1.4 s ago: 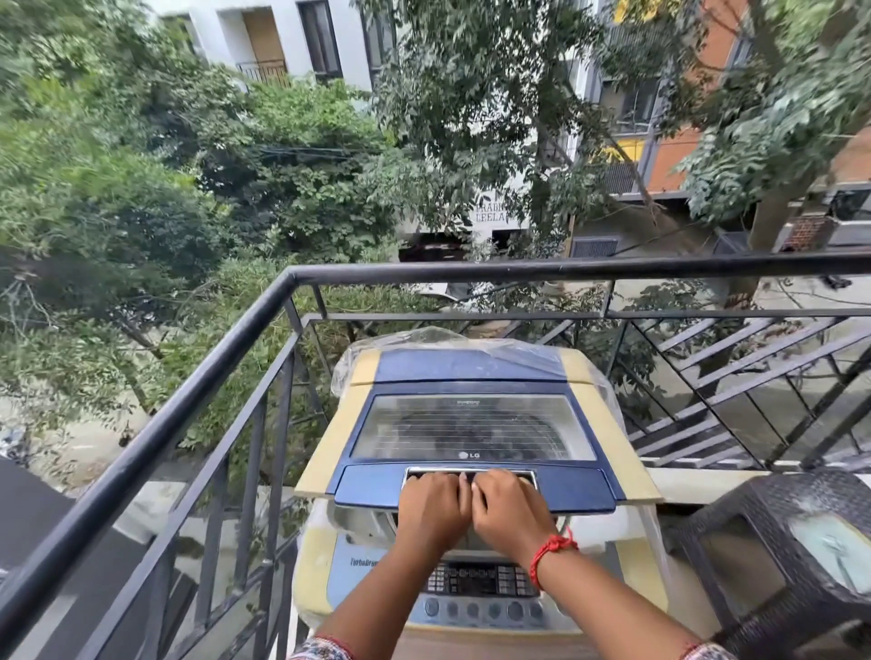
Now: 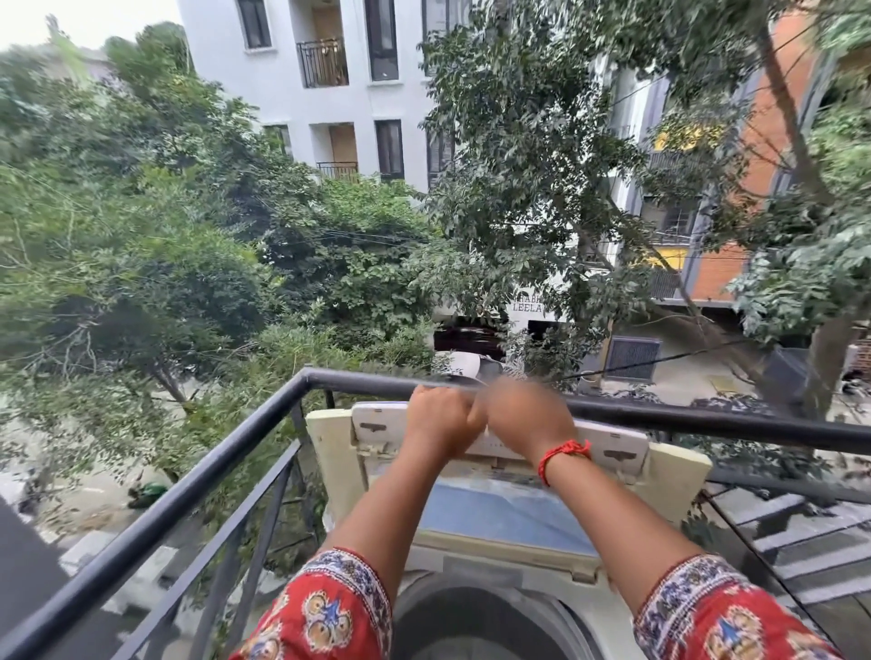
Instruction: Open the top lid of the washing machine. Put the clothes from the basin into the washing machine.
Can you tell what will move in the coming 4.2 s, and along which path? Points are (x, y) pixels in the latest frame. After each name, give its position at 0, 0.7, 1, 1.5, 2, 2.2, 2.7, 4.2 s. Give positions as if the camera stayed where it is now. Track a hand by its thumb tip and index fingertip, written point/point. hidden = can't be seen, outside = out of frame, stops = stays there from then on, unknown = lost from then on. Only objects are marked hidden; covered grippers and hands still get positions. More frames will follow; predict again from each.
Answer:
blue and cream washing machine lid: (497, 487) (498, 474) (493, 475) (492, 478) (487, 469) stops
left hand: (484, 388)/(466, 413) (483, 364)/(471, 388) (483, 364)/(474, 389) (479, 377)/(479, 366) (547, 421)/(548, 383) (643, 481)/(649, 436) outside outside
right hand: (496, 389)/(501, 404) (494, 362)/(501, 377) (492, 363)/(493, 374) (486, 382)/(481, 363) (553, 431)/(557, 384) (649, 491)/(659, 437) outside outside

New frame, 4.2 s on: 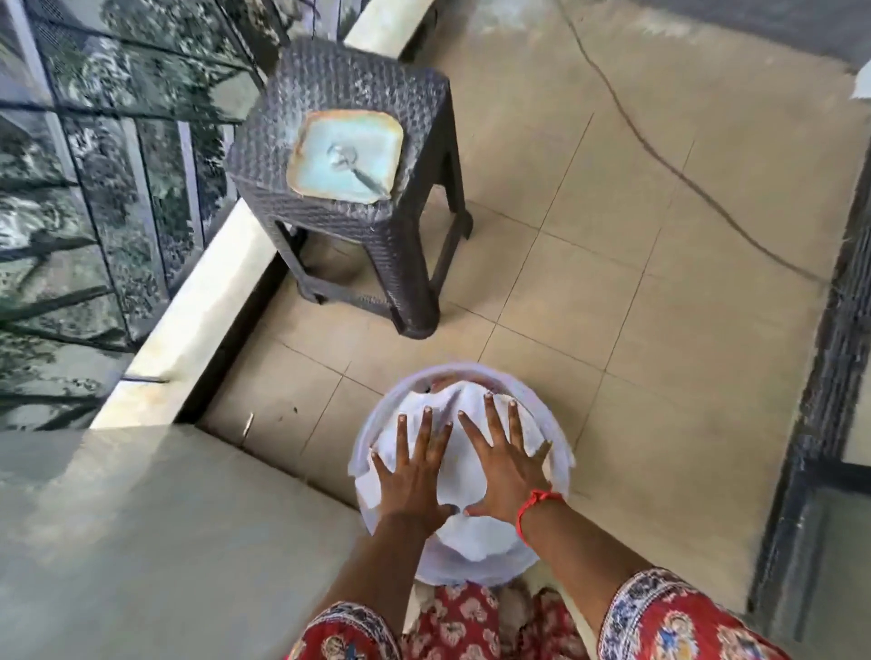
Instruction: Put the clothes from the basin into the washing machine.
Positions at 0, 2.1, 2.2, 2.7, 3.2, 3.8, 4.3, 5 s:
white cloth: (460, 469) outside hidden hidden hidden outside outside outside

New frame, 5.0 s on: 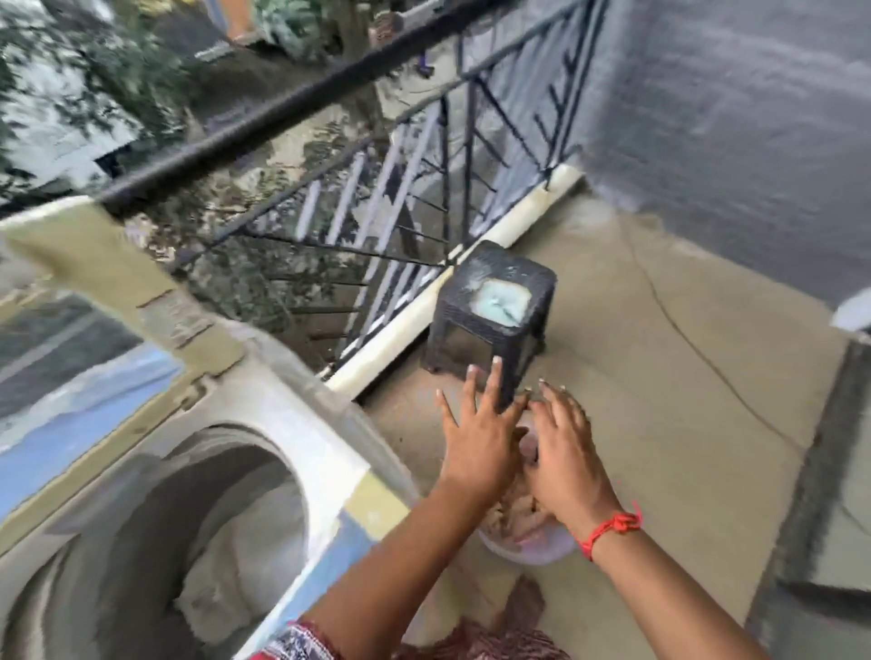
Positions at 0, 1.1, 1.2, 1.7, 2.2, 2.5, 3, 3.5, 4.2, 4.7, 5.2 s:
peach-brown cloth: (520, 506) (520, 506) (520, 506) (514, 490) (514, 488) (518, 484) (527, 471) (544, 467) (556, 446) (410, 400) outside
left hand: (518, 436)/(526, 393) (522, 488)/(515, 444) (512, 503)/(514, 448) (499, 502)/(508, 461) (512, 490)/(515, 463) (515, 488)/(515, 459) (525, 484)/(526, 448) (532, 472)/(538, 440) (530, 449)/(536, 409) (363, 428)/(345, 376) outside
right hand: (528, 451)/(526, 404) (532, 469)/(539, 442) (524, 477)/(533, 447) (529, 510)/(516, 471) (528, 485)/(513, 470) (530, 475)/(518, 467) (544, 468)/(539, 457) (572, 452)/(557, 452) (582, 416)/(565, 403) (452, 360)/(402, 360) outside

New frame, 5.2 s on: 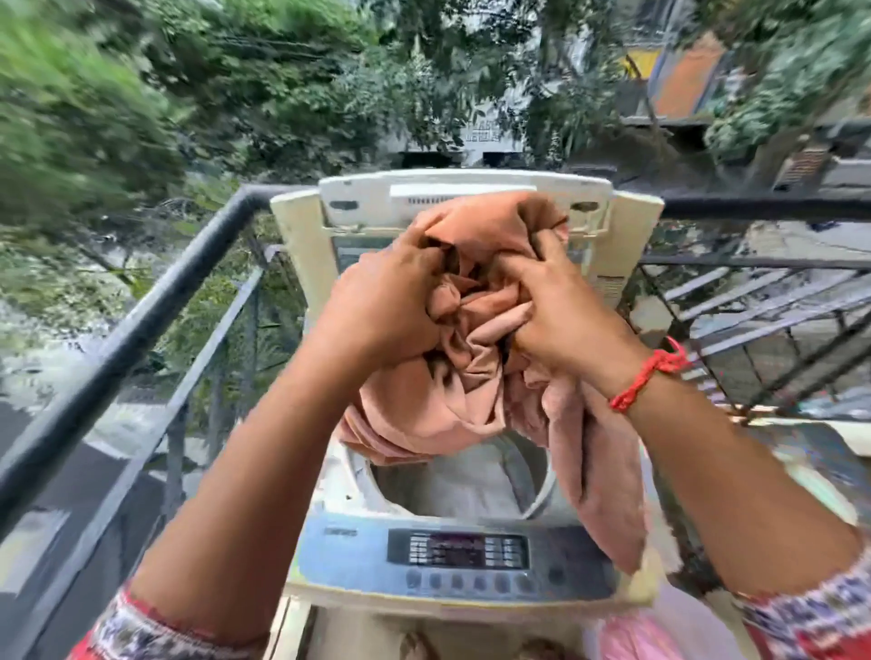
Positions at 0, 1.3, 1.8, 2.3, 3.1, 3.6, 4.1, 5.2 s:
peach-brown cloth: (476, 340) (451, 451) (455, 460) (446, 461) (453, 452) stops
pink cloth: (640, 640) (640, 640) (640, 640) (640, 640) (640, 640) (640, 640) (640, 640) outside
left hand: (442, 316)/(443, 278) (441, 453)/(442, 421) (449, 461)/(448, 422) (481, 468)/(481, 434) (821, 641)/(823, 549) outside/(755, 621) outside/(696, 633) outside/(641, 640)
right hand: (502, 309)/(491, 288) (485, 438)/(461, 423) (468, 469)/(451, 430) (477, 481)/(480, 435) (793, 644)/(806, 573) outside outside/(713, 644) outside/(642, 648)

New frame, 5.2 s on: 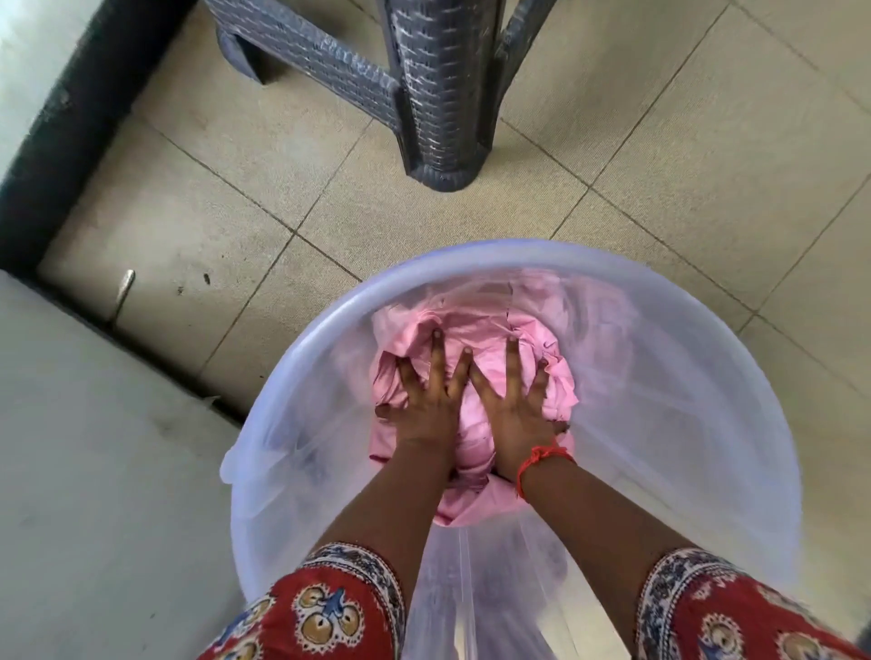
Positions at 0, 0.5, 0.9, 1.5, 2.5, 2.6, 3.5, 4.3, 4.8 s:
left hand: (446, 430)/(461, 346) (459, 418)/(462, 379) (454, 428)/(457, 389) outside/(566, 472) unknown
right hand: (503, 420)/(470, 358) (489, 422)/(464, 379) (488, 436)/(455, 382) unknown

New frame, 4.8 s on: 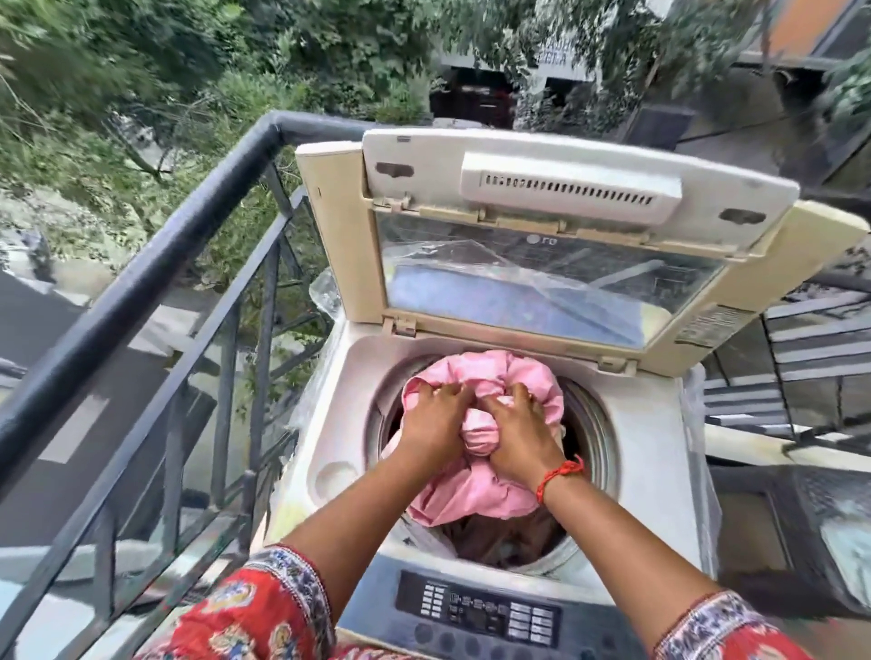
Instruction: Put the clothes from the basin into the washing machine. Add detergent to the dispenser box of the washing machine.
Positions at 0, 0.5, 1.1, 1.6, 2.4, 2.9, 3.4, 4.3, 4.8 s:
pink cloth: (479, 433) (483, 455) (478, 457) (478, 457) (478, 457) (478, 457) (478, 457) (478, 457) hidden
left hand: (465, 446)/(470, 402) (456, 450)/(467, 423) (486, 390)/(488, 407) (476, 362)/(485, 361) (475, 381)/(489, 380) (468, 394)/(484, 397) (545, 412)/(548, 409) outside (838, 540)/(820, 538)
right hand: (492, 439)/(473, 396) (508, 462)/(496, 426) (502, 402)/(502, 399) (514, 369)/(513, 364) (523, 388)/(517, 382) (519, 404)/(511, 397) (567, 419)/(563, 415) outside outside

